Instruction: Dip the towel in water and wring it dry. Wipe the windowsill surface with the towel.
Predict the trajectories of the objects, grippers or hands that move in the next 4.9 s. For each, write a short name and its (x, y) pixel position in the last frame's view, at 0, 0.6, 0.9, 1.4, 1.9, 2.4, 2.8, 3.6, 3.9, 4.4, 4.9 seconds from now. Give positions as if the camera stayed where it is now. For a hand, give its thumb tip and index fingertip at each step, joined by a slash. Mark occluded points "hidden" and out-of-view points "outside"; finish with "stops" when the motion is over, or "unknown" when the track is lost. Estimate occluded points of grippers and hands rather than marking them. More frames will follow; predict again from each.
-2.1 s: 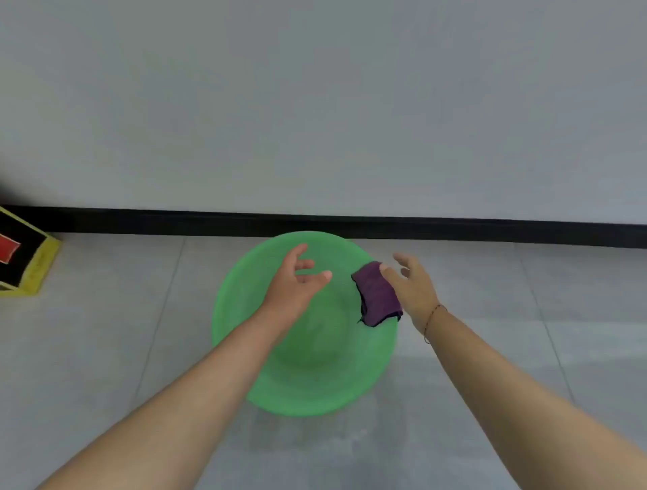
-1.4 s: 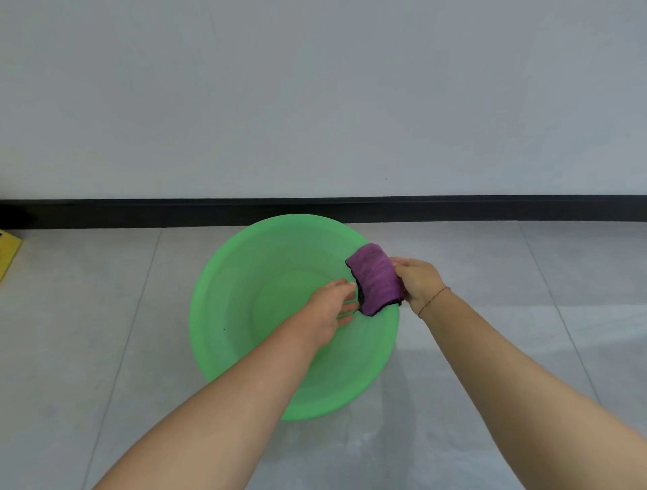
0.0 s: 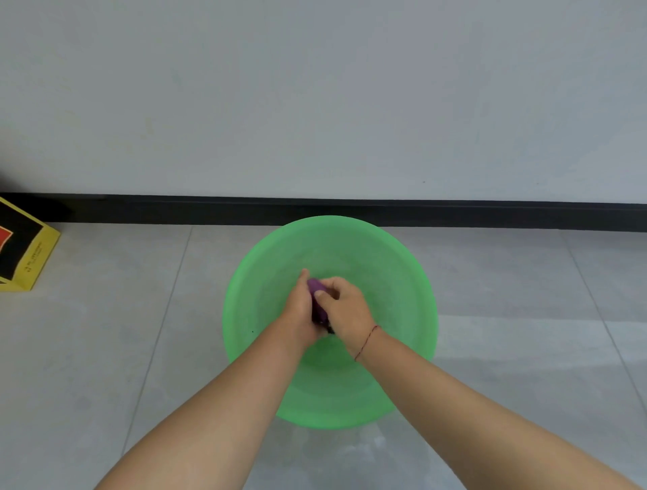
purple towel with black edge: (319, 303) (340, 316) (335, 319) (346, 302) (350, 290) hidden hidden (346, 270) (379, 238) hidden hidden
left hand: (307, 271)/(337, 287) (318, 280)/(324, 299) (320, 284)/(323, 297) (342, 280)/(357, 280) (343, 287)/(363, 287) (348, 304)/(361, 297) (344, 303)/(354, 298) (312, 224)/(314, 224) (377, 205)/(357, 208) unknown
right hand: (317, 291)/(312, 287) (356, 277)/(367, 288) (346, 314)/(343, 316) (331, 272)/(325, 267) (349, 252)/(347, 283) (355, 253)/(363, 282) (348, 252)/(357, 282) (353, 258)/(345, 270) (373, 208)/(372, 209) unknown

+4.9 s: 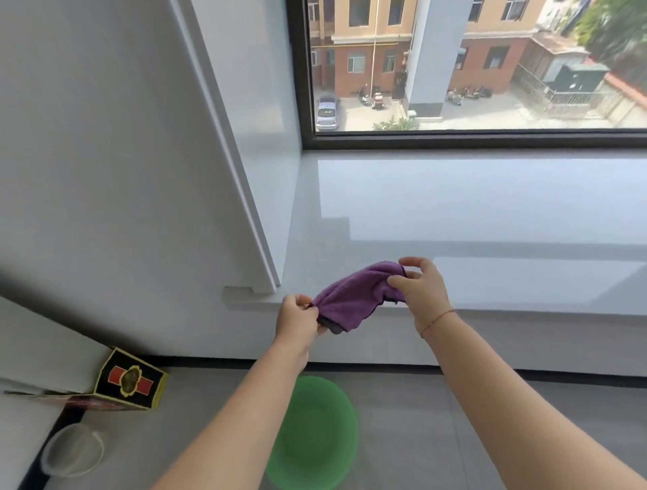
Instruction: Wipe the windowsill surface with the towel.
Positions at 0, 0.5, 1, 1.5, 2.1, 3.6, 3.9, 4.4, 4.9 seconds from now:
purple towel with black edge: (358, 295) (342, 271) (322, 254) (309, 247) (333, 211) (340, 174) (312, 186) (316, 176) (310, 164)
left hand: (311, 310)/(312, 302) (321, 286)/(310, 263) (317, 286)/(299, 265) (309, 273)/(294, 253) (331, 246)/(308, 229) (344, 217)/(316, 205) (344, 216)/(316, 205) (357, 203)/(328, 190) (360, 193)/(332, 181)
right hand: (392, 281)/(397, 262) (335, 274)/(347, 252) (313, 265)/(309, 245) (305, 260)/(297, 242) (327, 220)/(322, 203) (330, 179)/(331, 168) (309, 196)/(301, 184) (311, 182)/(304, 173) (307, 169)/(300, 161)

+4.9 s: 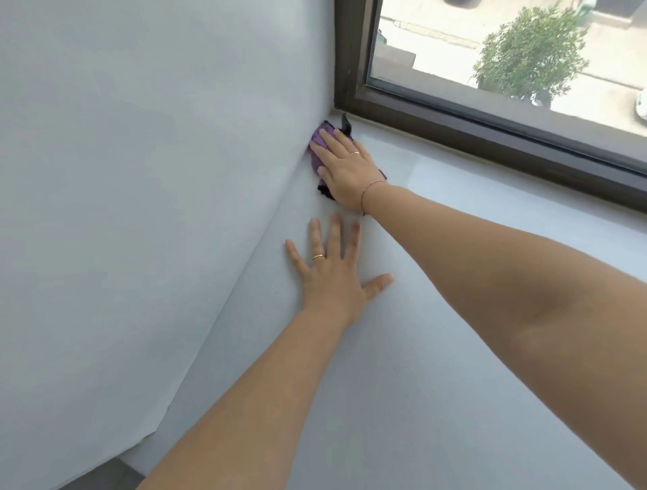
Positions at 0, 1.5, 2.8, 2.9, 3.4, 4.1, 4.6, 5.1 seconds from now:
purple towel with black edge: (332, 152) (457, 221) (429, 316) (512, 325) (457, 356) (506, 443) (479, 481) outside
left hand: (389, 268)/(351, 214) (369, 256)/(358, 218) (345, 302)/(338, 270) (345, 305)/(339, 272) (339, 336)/(330, 299) (321, 416)/(309, 367) (307, 425)/(306, 379) (240, 449)/(245, 398)
right hand: (322, 163)/(317, 136) (424, 229)/(447, 198) (401, 335)/(415, 293) (473, 334)/(502, 300) (425, 372)/(450, 331) (457, 437)/(502, 406) (428, 474)/(480, 447) outside/(385, 477)

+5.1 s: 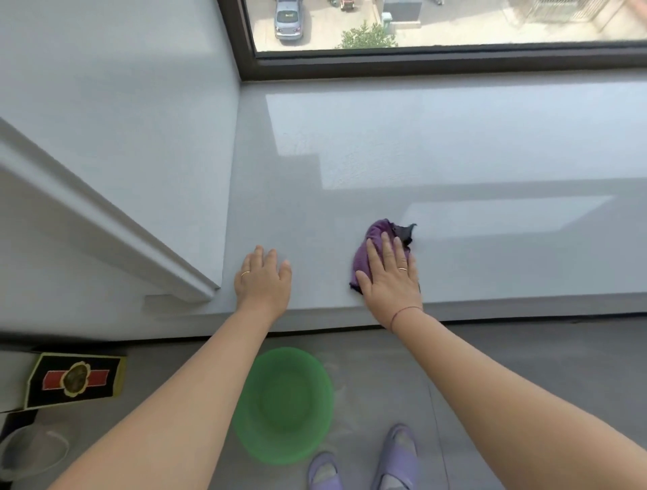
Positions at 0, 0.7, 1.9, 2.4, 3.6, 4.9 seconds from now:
purple towel with black edge: (382, 253) (354, 262) (528, 262) (474, 240) (515, 179) (504, 139)
left hand: (282, 260)/(270, 247) (258, 279)/(244, 262) (416, 248)/(401, 223) (440, 225)/(423, 202) (447, 198)/(428, 180) (450, 162)/(430, 141)
right hand: (359, 269)/(371, 238) (324, 272)/(350, 245) (502, 271)/(523, 245) (454, 255)/(460, 222) (499, 193)/(507, 166) (479, 146)/(490, 127)

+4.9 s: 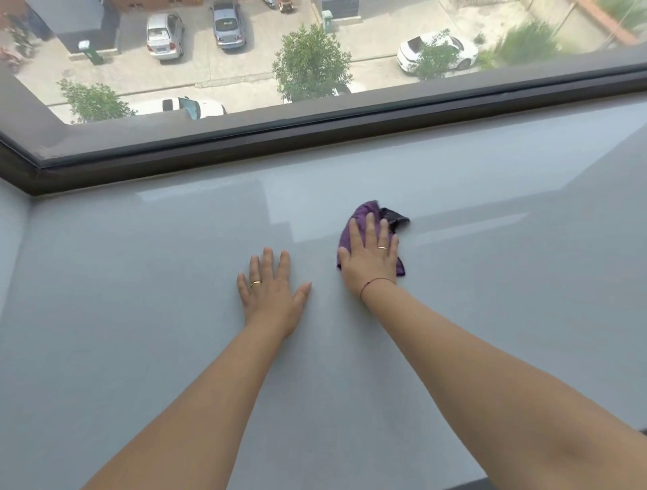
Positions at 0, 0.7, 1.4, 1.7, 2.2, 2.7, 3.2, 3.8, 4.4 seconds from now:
purple towel with black edge: (370, 232) (343, 199) (330, 168) (334, 161) (359, 152) (371, 159) (391, 151) (417, 173) (456, 187)
left hand: (304, 278)/(280, 248) (295, 242)/(274, 212) (300, 243)/(275, 211) (300, 243)/(275, 210) (336, 241)/(317, 206) (381, 233)/(361, 198) (415, 223)/(393, 191) (423, 233)/(397, 206) (428, 250)/(397, 223)
right hand: (341, 246)/(353, 217) (329, 215)/(331, 189) (304, 180)/(314, 156) (325, 172)/(324, 150) (349, 168)/(347, 145) (367, 172)/(361, 152) (385, 167)/(378, 147) (412, 190)/(400, 170) (447, 200)/(448, 196)

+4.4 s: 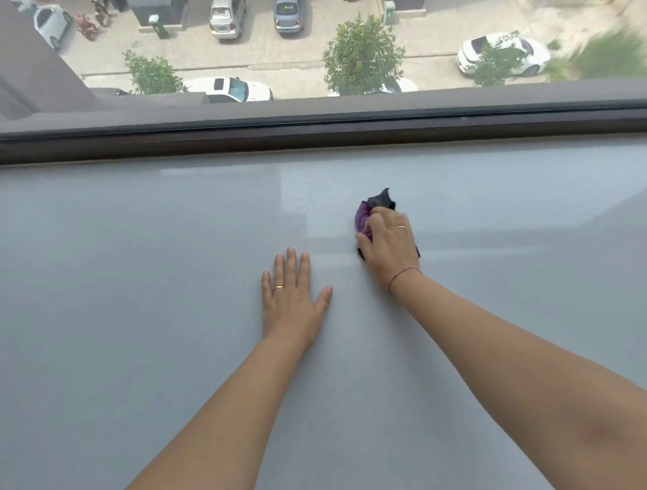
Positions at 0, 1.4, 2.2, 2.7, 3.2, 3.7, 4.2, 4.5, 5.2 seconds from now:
purple towel with black edge: (376, 218) (447, 254) (359, 304) (369, 327) (387, 374) (433, 410) (444, 446) (384, 486) (585, 462)
left hand: (325, 282)/(299, 248) (312, 313)/(291, 277) (302, 325)/(290, 290) (300, 330)/(291, 295) (311, 388)/(296, 350) (317, 423)/(301, 383) (322, 455)/(303, 410) (348, 456)/(326, 409) (429, 478)/(404, 423)
right hand: (363, 231)/(369, 226) (423, 266)/(433, 238) (337, 326)/(335, 289) (341, 348)/(346, 309) (358, 398)/(361, 354) (398, 429)/(407, 385) (411, 469)/(421, 421) outside/(352, 477) (554, 473)/(568, 427)

